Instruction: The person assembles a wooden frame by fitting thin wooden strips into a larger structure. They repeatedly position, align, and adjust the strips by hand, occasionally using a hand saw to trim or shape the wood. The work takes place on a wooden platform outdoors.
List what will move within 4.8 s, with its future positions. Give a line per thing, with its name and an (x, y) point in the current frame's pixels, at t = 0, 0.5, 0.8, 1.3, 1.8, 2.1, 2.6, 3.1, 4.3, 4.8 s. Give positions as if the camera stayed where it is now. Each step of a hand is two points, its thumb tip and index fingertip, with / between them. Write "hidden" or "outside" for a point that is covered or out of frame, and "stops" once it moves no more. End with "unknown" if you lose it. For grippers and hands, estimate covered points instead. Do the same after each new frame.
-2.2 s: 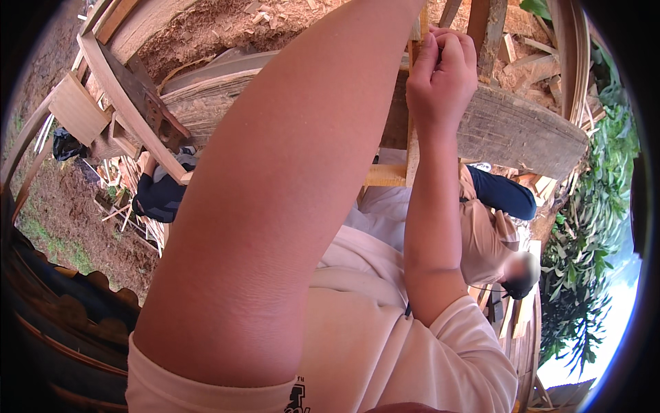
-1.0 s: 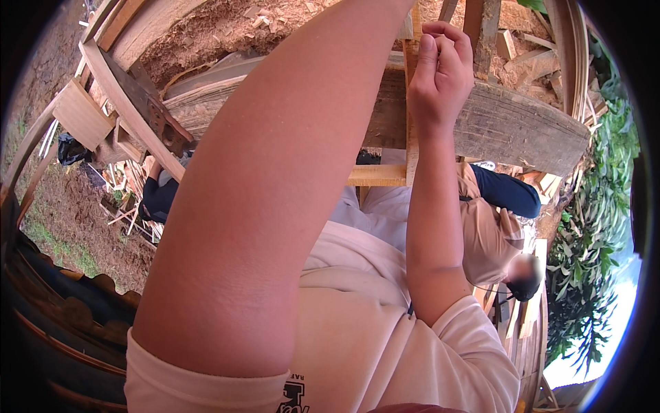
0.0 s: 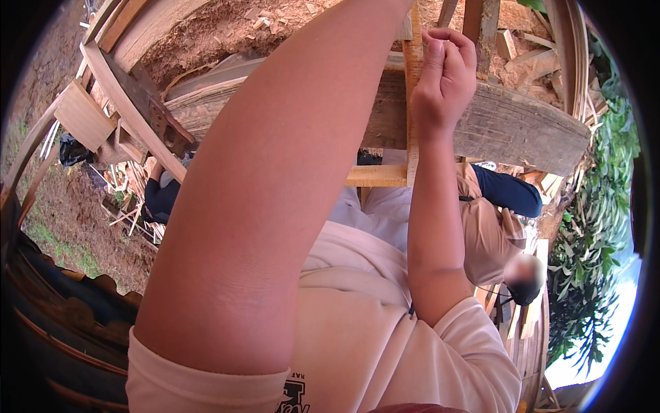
pale flat wooden strip: (406, 28) (407, 29) (405, 30) (406, 30) (407, 29) (393, 16) (187, 75) (179, 150) (121, 73) (125, 70)
left hand: outside outside outside outside outside outside (194, 95)/(201, 91) (183, 155)/(189, 149) (123, 85)/(128, 82) (132, 94)/(136, 97)
right hand: (434, 39)/(424, 41) (425, 35)/(423, 43) (459, 39)/(439, 44) (426, 37)/(421, 43) (449, 37)/(436, 48) (509, 121)/(497, 129) (503, 177)/(503, 184) (514, 153)/(512, 162) (168, 25)/(169, 20) (169, 26)/(171, 22)

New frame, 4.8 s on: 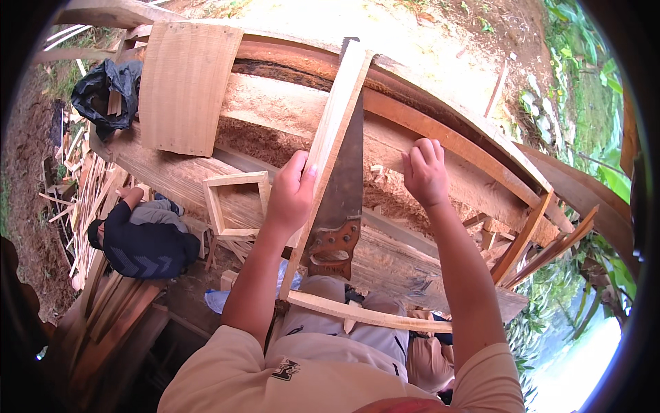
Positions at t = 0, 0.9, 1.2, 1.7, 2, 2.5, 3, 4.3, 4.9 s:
pale flat wooden strip: (328, 129) (327, 131) (327, 134) (325, 136) (329, 138) (327, 136) (333, 130) (328, 159) (327, 155)
left hand: (313, 166)/(310, 172) (315, 167)/(319, 152) (315, 167)/(319, 150) (312, 171)/(317, 152) (314, 172)/(318, 153) (314, 170)/(317, 151) (321, 168)/(323, 152) (304, 209)/(302, 177) (298, 202)/(297, 176)
right hand: (403, 154)/(411, 156) (405, 152)/(413, 153) (406, 152)/(414, 155) (403, 156)/(410, 158) (401, 157)/(409, 158) (402, 155)/(410, 157) (389, 48)/(391, 56) (370, 42)/(372, 42) (370, 46)/(370, 44)

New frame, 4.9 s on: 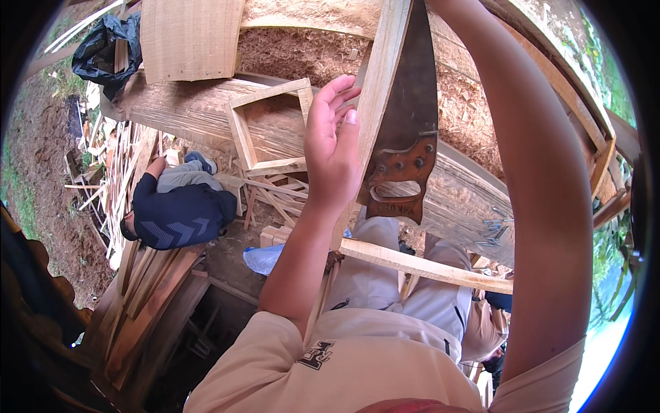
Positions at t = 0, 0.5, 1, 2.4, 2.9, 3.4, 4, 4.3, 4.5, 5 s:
pale flat wooden strip: (384, 57) (382, 67) (386, 63) (389, 69) (388, 72) (403, 61) (393, 58) (393, 54) (387, 61) (389, 68)
left hand: (353, 113)/(349, 80) (348, 121)/(349, 89) (363, 144)/(355, 118) (359, 151)/(355, 130) (359, 154)/(349, 128) (360, 156)/(354, 134) (356, 155)/(352, 135) (354, 156)/(349, 134) (350, 159)/(338, 132) (353, 165)/(342, 132)

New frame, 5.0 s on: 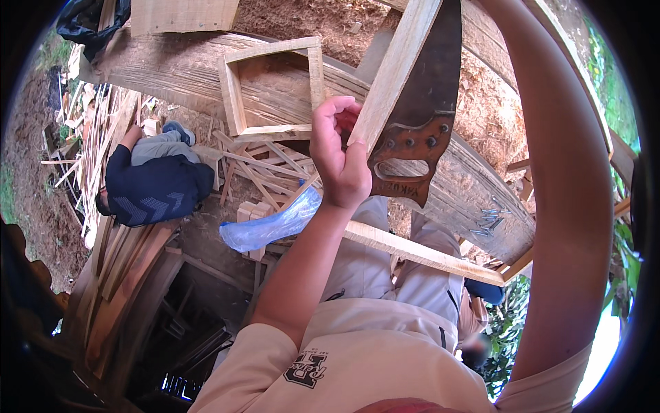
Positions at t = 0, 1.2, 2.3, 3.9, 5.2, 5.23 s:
pale flat wooden strip: (408, 39) (412, 26) (411, 27) outside (556, 169) (556, 169)
left hand: (358, 137)/(349, 99) (369, 135)/(355, 92) (369, 135)/(360, 102) (339, 128)/(332, 107) (525, 235)/(525, 226) (526, 234)/(526, 226)
right hand: outside outside outside (544, 281)/(540, 274) (548, 230)/(542, 230) (548, 230)/(542, 231)

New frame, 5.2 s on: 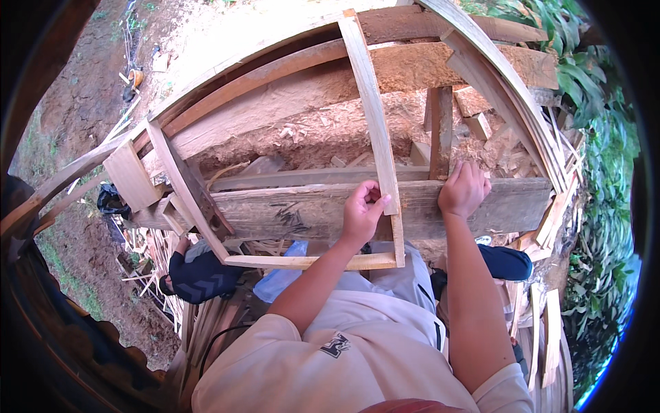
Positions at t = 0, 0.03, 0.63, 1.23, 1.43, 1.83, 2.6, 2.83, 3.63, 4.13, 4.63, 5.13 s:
pale flat wooden strip: (373, 106) (374, 106) (369, 103) (374, 107) (373, 108) (374, 113) (371, 119) (371, 119) (379, 124) (378, 124) (377, 123) (351, 120)
left hand: (388, 198)/(384, 190) (388, 198)/(384, 189) (386, 194)/(382, 183) (386, 190)/(383, 180) (386, 190)/(383, 181) (386, 188)/(383, 179) (382, 187)/(380, 172) (381, 187)/(380, 172) (390, 187)/(382, 182) (386, 184)/(378, 173) (395, 187)/(383, 183) (363, 180)/(365, 165)

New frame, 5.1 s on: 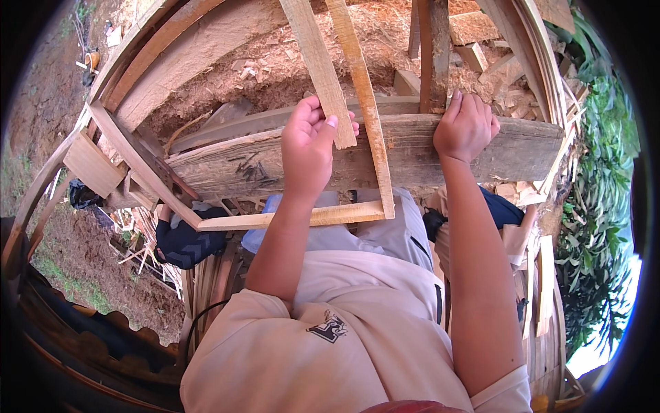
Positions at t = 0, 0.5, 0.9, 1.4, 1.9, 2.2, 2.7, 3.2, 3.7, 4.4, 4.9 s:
pale flat wooden strip: (311, 43) (318, 42) (319, 42) (315, 20) (323, 20) (335, 21) (336, 22) (342, 26) (343, 28) stops
left hand: (334, 116)/(335, 98) (342, 117)/(340, 97) (344, 116)/(342, 99) (347, 117)/(345, 100) (353, 120)/(351, 101) (359, 127)/(353, 99) (361, 125)/(354, 98) (362, 124)/(359, 105) (362, 123)/(359, 109) (362, 123)/(359, 108) (363, 124)/(351, 89)

